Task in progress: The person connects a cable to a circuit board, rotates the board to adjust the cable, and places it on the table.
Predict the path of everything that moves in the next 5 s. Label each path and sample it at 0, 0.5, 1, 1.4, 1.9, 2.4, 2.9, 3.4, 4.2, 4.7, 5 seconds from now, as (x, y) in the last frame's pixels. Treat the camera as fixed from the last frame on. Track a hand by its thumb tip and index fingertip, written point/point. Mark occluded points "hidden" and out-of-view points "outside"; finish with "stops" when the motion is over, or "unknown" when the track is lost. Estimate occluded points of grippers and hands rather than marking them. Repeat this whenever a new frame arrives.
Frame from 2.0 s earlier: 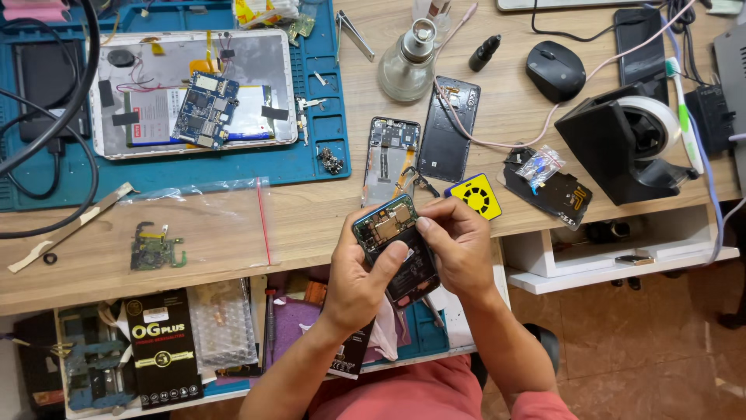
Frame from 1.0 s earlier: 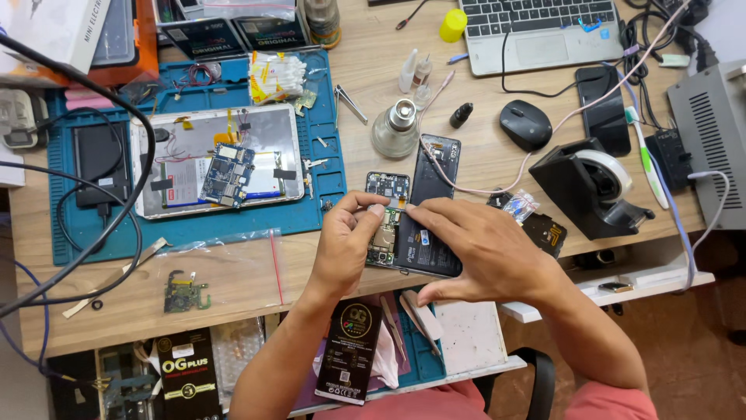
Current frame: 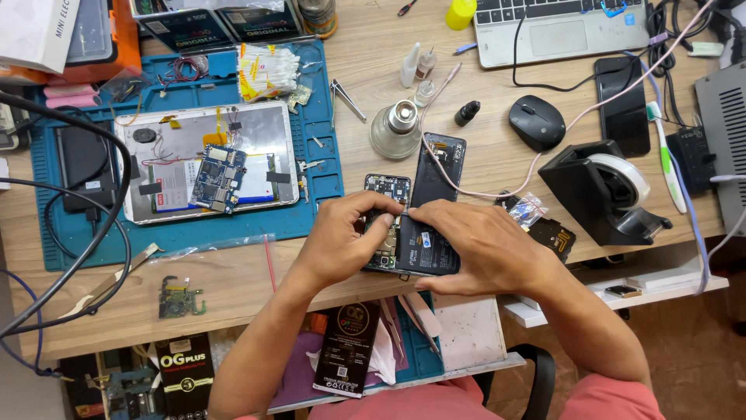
opened smartphone with green circuit board and black battery: (417, 244) (413, 246) (426, 268) (427, 279) (424, 278) (422, 278) (421, 286) (424, 291) (428, 286) stops
left hand: (387, 215)/(401, 212) (383, 217)/(394, 210) (393, 223)/(406, 214) (394, 230)/(408, 224) (398, 231)/(412, 226) (400, 234)/(412, 229) (399, 240)/(411, 235) (403, 241)/(410, 234) (410, 245)/(414, 238) (405, 245)/(411, 240) (403, 243)/(413, 241)
right hand: (415, 283)/(409, 215) (409, 295)/(403, 218) (423, 233)/(408, 226) (419, 241)/(408, 244) (424, 249)/(415, 253) (423, 259)/(418, 255) (419, 272)/(419, 262) (421, 264)/(415, 264) (421, 253)/(419, 249) stops

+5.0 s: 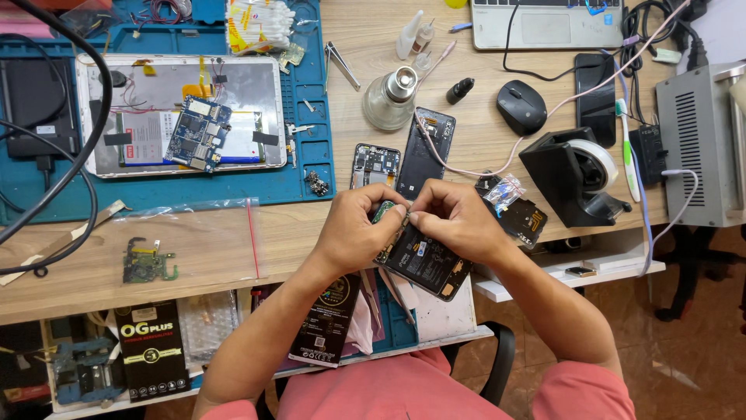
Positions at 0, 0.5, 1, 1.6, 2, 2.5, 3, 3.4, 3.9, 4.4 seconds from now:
right hand: (412, 216)/(410, 215) (412, 218)/(410, 215) (413, 238)/(411, 202) (403, 274)/(403, 211) (402, 273)/(401, 212) (402, 273)/(403, 214) (400, 274)/(400, 215) (401, 278)/(401, 216) (399, 280)/(400, 220) (432, 229)/(418, 222)

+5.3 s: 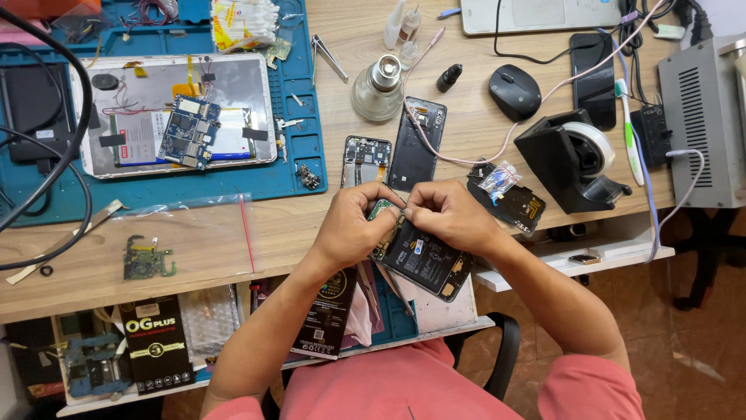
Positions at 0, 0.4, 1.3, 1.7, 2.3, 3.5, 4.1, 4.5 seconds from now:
opened smartphone with green circuit board and black battery: (418, 250) (418, 251) (419, 253) (419, 253) (411, 225) (394, 157) (385, 149) (388, 179)
left hand: (393, 212)/(404, 206) (393, 213)/(402, 207) (398, 216)/(405, 209) (391, 213)/(402, 204) (356, 184)/(391, 171) (409, 147)/(421, 120) (390, 123)/(385, 97) (388, 134)/(394, 109)
right hand: (407, 213)/(409, 220) (407, 214)/(410, 220) (405, 216)/(411, 222) (412, 209)/(404, 215) (431, 207)/(421, 192) (433, 144)/(444, 118) (407, 161)/(406, 141) (410, 185)/(401, 166)

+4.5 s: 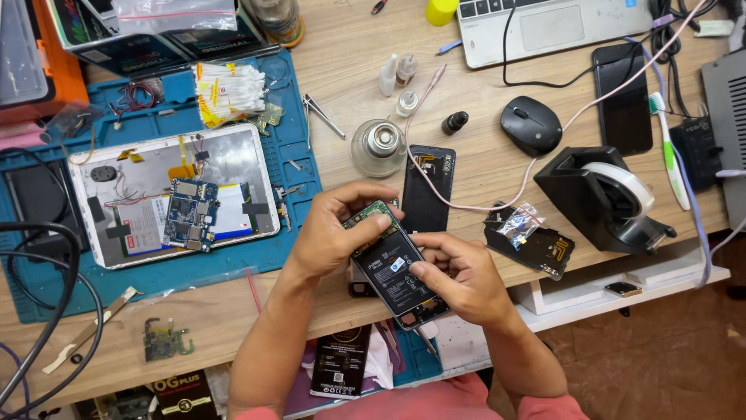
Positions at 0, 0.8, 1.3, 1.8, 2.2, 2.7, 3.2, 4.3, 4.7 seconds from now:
left hand: (390, 220)/(394, 188) (388, 217)/(399, 201) (386, 225)/(394, 203) (392, 224)/(400, 204) (396, 223)/(406, 215) (403, 236)/(402, 221) (397, 223)/(392, 206) (395, 222)/(390, 205) (401, 223)/(398, 205)
right hand: (419, 264)/(409, 242) (421, 267)/(411, 243) (411, 246)/(403, 228) (420, 244)/(418, 232) (423, 241)/(421, 232) (421, 242)/(416, 239) (413, 234)/(410, 232) stops

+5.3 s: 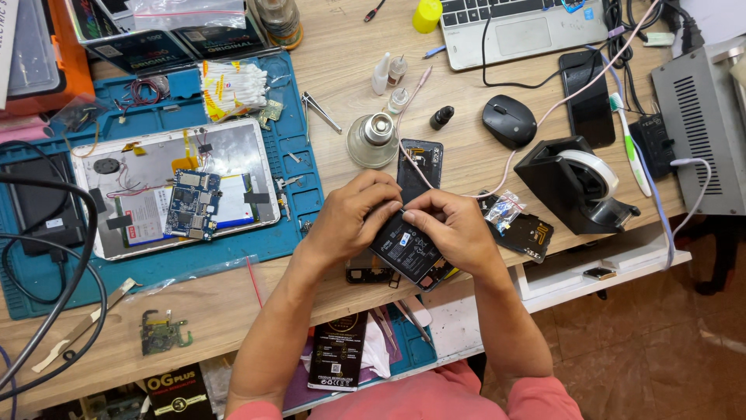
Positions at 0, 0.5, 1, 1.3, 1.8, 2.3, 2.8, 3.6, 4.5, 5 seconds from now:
opened smartphone with green circuit board and black battery: (402, 240) (402, 241) (405, 241) (408, 243) (405, 253) (400, 262) (396, 277) stops
left hand: (397, 200)/(405, 199) (401, 204)/(404, 203) (387, 187)/(399, 183) (381, 198)/(393, 191) (381, 201)/(395, 192) (383, 210)/(397, 200) (391, 218)/(405, 213) (390, 220)/(403, 215) (393, 224)/(407, 219) (388, 221)/(402, 215)
right hand: (406, 215)/(404, 212) (406, 215)/(403, 210) (409, 212)/(405, 209) (414, 211)/(410, 202) (414, 216)/(404, 210) (418, 225)/(408, 220) (422, 236)/(412, 227) (416, 239)/(408, 236) (412, 243)/(404, 241) (410, 239)/(402, 241)

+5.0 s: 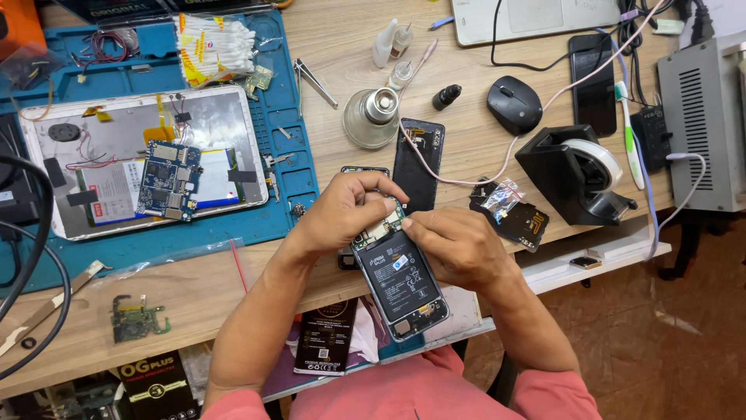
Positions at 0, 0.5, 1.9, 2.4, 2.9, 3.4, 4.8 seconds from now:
opened smartphone with green circuit board and black battery: (394, 268) (399, 261) (414, 240) (416, 240) (420, 237) stops
left hand: (389, 207)/(403, 200) (387, 203)/(404, 196) (403, 203)/(403, 193) stops
right hand: (414, 227)/(405, 229) (433, 228)/(413, 214) (419, 226)/(412, 209) (421, 224)/(413, 207) (430, 223)/(423, 208) (425, 206)/(422, 208) (423, 207)/(419, 207)

